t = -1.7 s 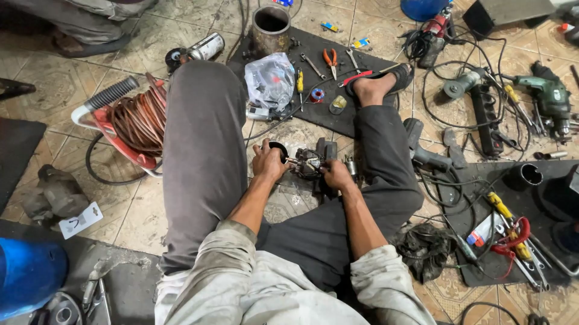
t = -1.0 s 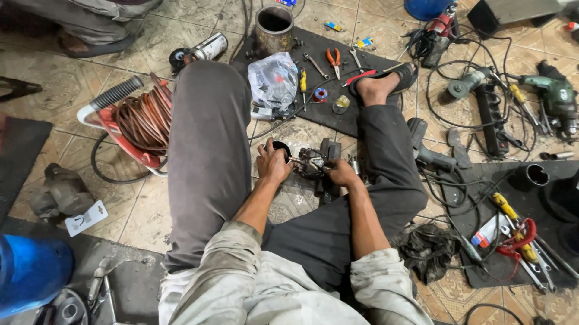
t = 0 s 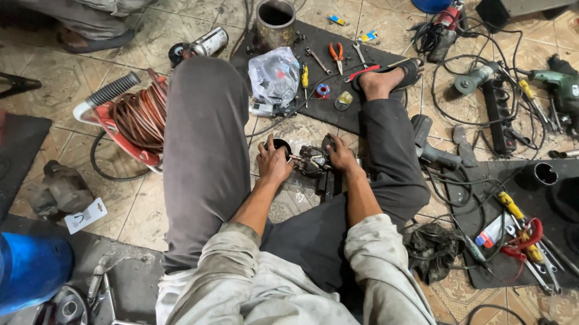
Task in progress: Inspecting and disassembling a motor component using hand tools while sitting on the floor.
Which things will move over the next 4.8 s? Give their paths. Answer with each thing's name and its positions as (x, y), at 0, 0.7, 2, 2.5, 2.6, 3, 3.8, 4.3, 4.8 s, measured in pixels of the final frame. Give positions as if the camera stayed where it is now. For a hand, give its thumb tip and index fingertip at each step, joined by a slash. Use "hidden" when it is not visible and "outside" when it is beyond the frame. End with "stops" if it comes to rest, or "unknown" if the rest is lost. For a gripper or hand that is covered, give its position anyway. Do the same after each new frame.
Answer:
right hand: (328, 146)/(329, 134) (327, 147)/(323, 138) (326, 169)/(326, 163) (328, 168)/(329, 162) (328, 166)/(332, 160) (331, 161)/(330, 161) stops

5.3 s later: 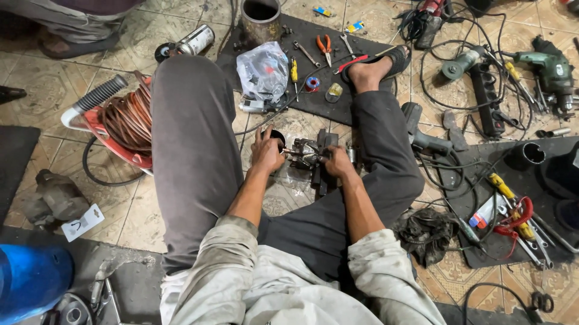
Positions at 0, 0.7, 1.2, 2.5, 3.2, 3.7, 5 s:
left hand: (285, 155)/(283, 148) (287, 156)/(280, 149) (287, 156)/(280, 149) (286, 155)/(281, 146) (285, 154)/(276, 137) stops

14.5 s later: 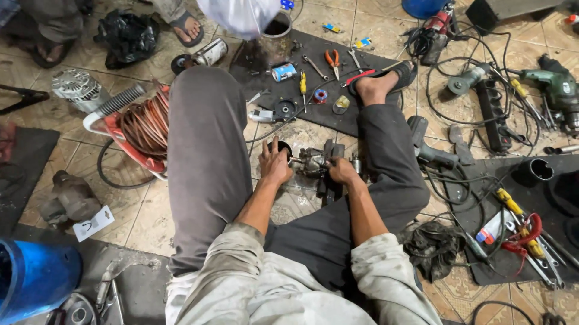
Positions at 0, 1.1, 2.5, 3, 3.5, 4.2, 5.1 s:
right hand: (327, 163)/(329, 163) (326, 163)/(329, 163) (328, 163)/(331, 162) (327, 164)/(329, 162) (328, 169)/(329, 166) (339, 154)/(337, 143) (335, 149)/(334, 146)

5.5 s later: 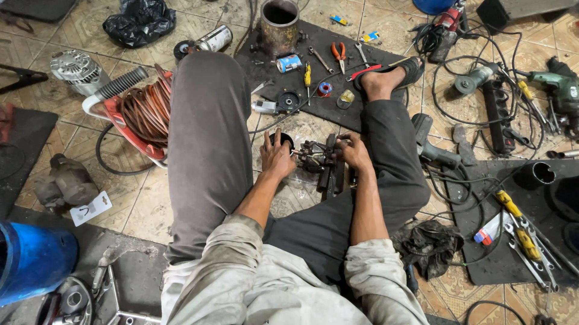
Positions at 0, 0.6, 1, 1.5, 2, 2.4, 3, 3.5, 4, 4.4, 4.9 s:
right hand: (337, 141)/(337, 138) (336, 140)/(336, 138) (335, 141)/(337, 139) (332, 145)/(336, 142) (339, 141)/(339, 139) (337, 144)/(339, 142) (340, 148)/(343, 149) (339, 144)/(343, 143) (337, 143)/(341, 143) (334, 149)/(339, 151) (336, 159)/(335, 157)

